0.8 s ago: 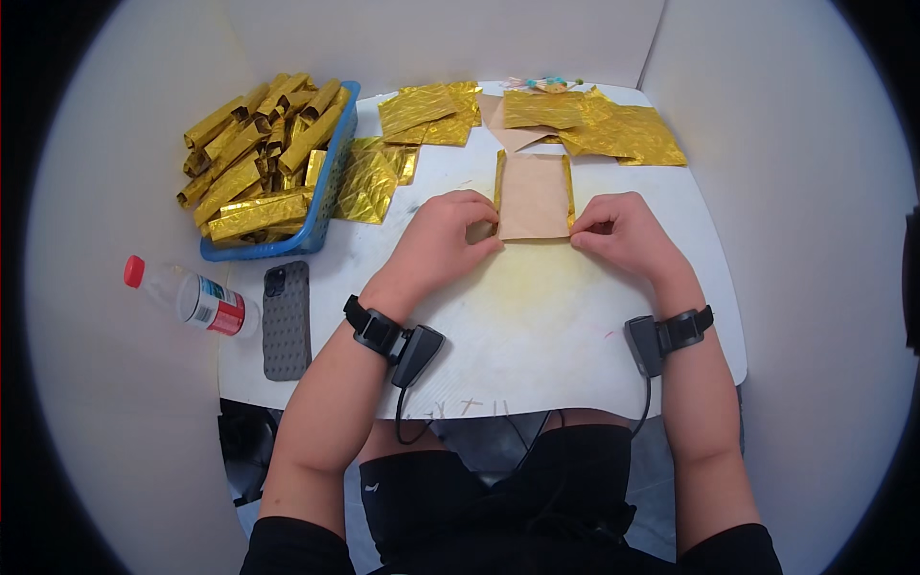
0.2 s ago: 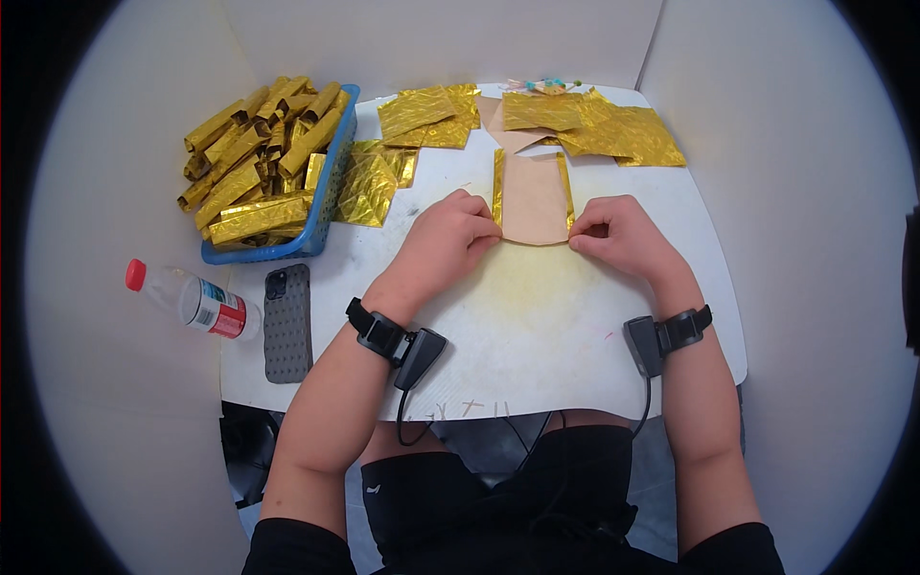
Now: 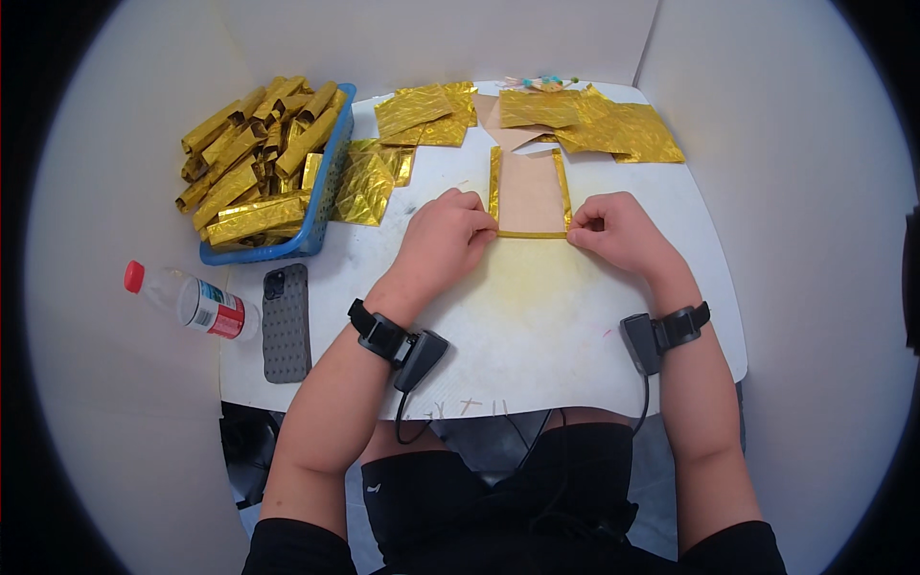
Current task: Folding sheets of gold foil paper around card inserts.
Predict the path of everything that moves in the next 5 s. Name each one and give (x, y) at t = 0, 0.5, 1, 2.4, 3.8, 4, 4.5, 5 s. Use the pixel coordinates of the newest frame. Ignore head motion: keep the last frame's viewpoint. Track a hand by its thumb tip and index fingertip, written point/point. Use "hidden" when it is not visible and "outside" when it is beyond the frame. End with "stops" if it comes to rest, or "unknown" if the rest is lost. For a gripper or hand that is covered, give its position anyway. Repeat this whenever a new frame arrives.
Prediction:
gold foil sheet with tan backing and folded edges: (529, 193) (529, 191) (529, 192) (543, 197) (547, 194) (550, 192) (549, 219) (549, 225)
left hand: (488, 237)/(489, 233) (495, 228)/(484, 233) (491, 227)/(490, 226) (508, 240)/(481, 188) (517, 244)/(482, 180) (518, 244)/(482, 178) (505, 243)/(490, 179) (500, 239)/(502, 212)
right hand: (574, 237)/(579, 234) (565, 231)/(582, 236) (561, 237)/(567, 236) (527, 256)/(529, 251) (518, 224)/(495, 201) (516, 223)/(493, 191) (619, 184)/(607, 164) (601, 206)/(584, 177)

